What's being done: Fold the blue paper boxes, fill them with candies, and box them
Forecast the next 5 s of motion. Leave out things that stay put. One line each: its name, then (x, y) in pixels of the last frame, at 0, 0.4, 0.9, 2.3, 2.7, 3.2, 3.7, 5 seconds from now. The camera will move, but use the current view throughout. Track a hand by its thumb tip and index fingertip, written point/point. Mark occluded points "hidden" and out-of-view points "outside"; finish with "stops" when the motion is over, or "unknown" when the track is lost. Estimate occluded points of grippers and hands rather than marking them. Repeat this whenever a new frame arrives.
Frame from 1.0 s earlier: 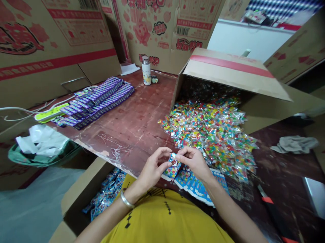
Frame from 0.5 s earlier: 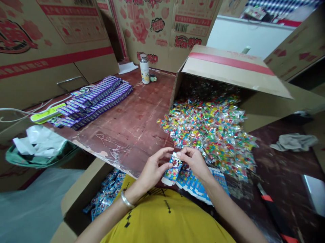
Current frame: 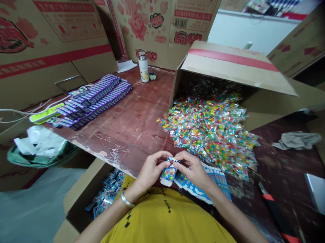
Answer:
small blue paper box: (169, 172) (158, 151) (161, 156) (173, 163) (174, 163) (158, 168) hidden hidden
small blue paper box: hidden hidden hidden hidden hidden hidden (185, 172) (172, 160)
left hand: (171, 163)/(173, 158) (152, 152)/(148, 145) (161, 160)/(163, 153) (175, 162)/(168, 149) (173, 164)/(170, 149) (158, 166)/(161, 159) (149, 175)/(154, 168) (172, 159)/(169, 150)
right hand: (177, 163)/(175, 161) (198, 151)/(198, 153) (201, 141)/(199, 139) (178, 151)/(180, 150) (176, 152)/(178, 154) (189, 153)/(185, 151) (189, 167)/(192, 159) (178, 156)/(179, 151)

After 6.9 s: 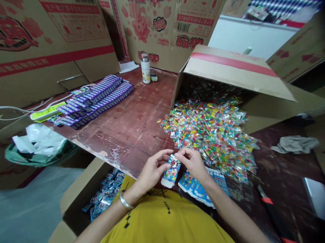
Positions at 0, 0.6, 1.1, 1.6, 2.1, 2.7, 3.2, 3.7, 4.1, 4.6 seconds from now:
small blue paper box: (171, 171) (159, 172) (170, 159) (171, 158) (172, 165) (170, 167) hidden hidden hidden hidden
small blue paper box: hidden hidden hidden hidden hidden hidden (189, 174) (185, 170) (176, 166) (173, 173)
left hand: (171, 165)/(173, 153) (156, 176)/(158, 163) (170, 167)/(170, 159) (171, 163)/(168, 148) (172, 164)/(165, 153) (170, 166)/(170, 154) (128, 176)/(134, 164) (183, 182)/(182, 164) (183, 171)/(186, 158) (177, 182)/(185, 170)
right hand: (176, 155)/(178, 160) (182, 145)/(179, 140) (178, 145)/(178, 147) (175, 153)/(173, 148) (173, 154)/(176, 154) (174, 154)/(175, 160) (195, 172)/(197, 163) (191, 157)/(194, 160) (186, 162)/(181, 151) (183, 176)/(182, 169)

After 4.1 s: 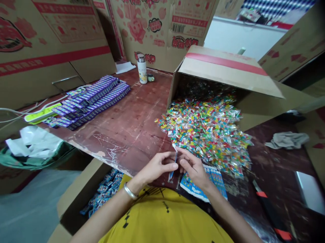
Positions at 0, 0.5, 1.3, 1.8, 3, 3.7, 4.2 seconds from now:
small blue paper box: (173, 164) (171, 170) (171, 158) (168, 165) (162, 181) (165, 155) (168, 152)
left hand: (180, 168)/(182, 155) (174, 178)/(182, 167) (172, 161)/(166, 145) (168, 161)/(165, 153) (164, 173)/(161, 168) (164, 161)/(164, 156) (168, 158)/(166, 149)
right hand: (182, 159)/(178, 149) (180, 172)/(178, 166) (177, 155)/(178, 147) (174, 154)/(176, 151) (183, 147)/(180, 145) (181, 137)/(184, 140) (172, 144)/(170, 145)

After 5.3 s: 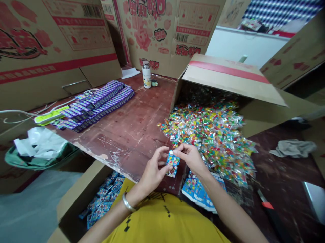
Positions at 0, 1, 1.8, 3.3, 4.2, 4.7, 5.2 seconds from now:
small blue paper box: hidden (190, 180) (176, 163) (170, 165) (170, 170) (170, 167) (168, 156)
left hand: (172, 166)/(170, 150) (148, 174)/(152, 166) (179, 171)/(179, 156) (171, 164)/(172, 154) (170, 167)/(170, 152) (168, 160)/(162, 157) (169, 161)/(168, 157)
right hand: (174, 152)/(176, 154) (193, 171)/(197, 168) (184, 159)/(183, 156) (176, 157)/(174, 157) (174, 155)/(176, 159) (196, 143)/(192, 140) (192, 144)/(191, 146)

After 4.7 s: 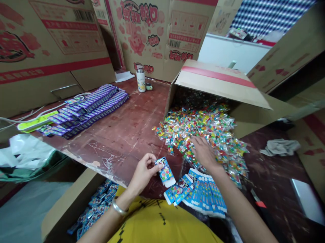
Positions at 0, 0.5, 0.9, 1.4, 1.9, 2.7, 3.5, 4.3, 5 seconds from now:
small blue paper box: (165, 172) (163, 161) (169, 166) (169, 169) (167, 169) (141, 179) hidden hidden hidden
small blue paper box: (175, 191) (175, 191) (175, 191) (175, 191) (175, 191) (175, 191) (167, 182) (167, 177) (171, 170)
left hand: (162, 165)/(157, 162) (163, 166)/(163, 161) (169, 168)/(170, 161) (169, 170)/(169, 159) (167, 168)/(162, 160) (142, 178)/(146, 172) (175, 180)/(173, 178) (170, 181)/(173, 179) (173, 174)/(173, 159)
right hand: (190, 146)/(187, 143) (186, 148)/(185, 149) (173, 156)/(169, 157) (171, 161)/(172, 163) (169, 159)/(171, 158) (179, 180)/(174, 168) (178, 174)/(170, 170) (176, 178)/(177, 177) (176, 164)/(174, 159)

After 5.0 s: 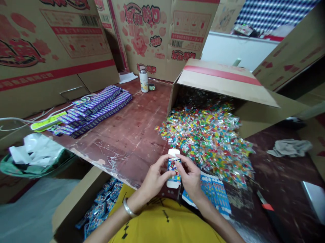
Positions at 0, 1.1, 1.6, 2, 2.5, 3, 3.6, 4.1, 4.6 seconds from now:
small blue paper box: (174, 169) (172, 174) (165, 187) (160, 169) (173, 167) (174, 163) (172, 170) (171, 174) hidden
left hand: (175, 172)/(175, 158) (174, 175)/(170, 156) (168, 181)/(164, 173) (158, 173)/(156, 163) (174, 173)/(173, 167) (173, 167)/(169, 152) (172, 168)/(167, 159) (171, 172)/(173, 159) (123, 187)/(128, 172)
right hand: (178, 163)/(177, 158) (174, 157)/(177, 161) (182, 166)/(180, 162) (194, 152)/(193, 154) (182, 154)/(182, 157) (177, 161)/(175, 153) (173, 160)/(176, 160) (175, 159)/(176, 166) (198, 198)/(192, 179)

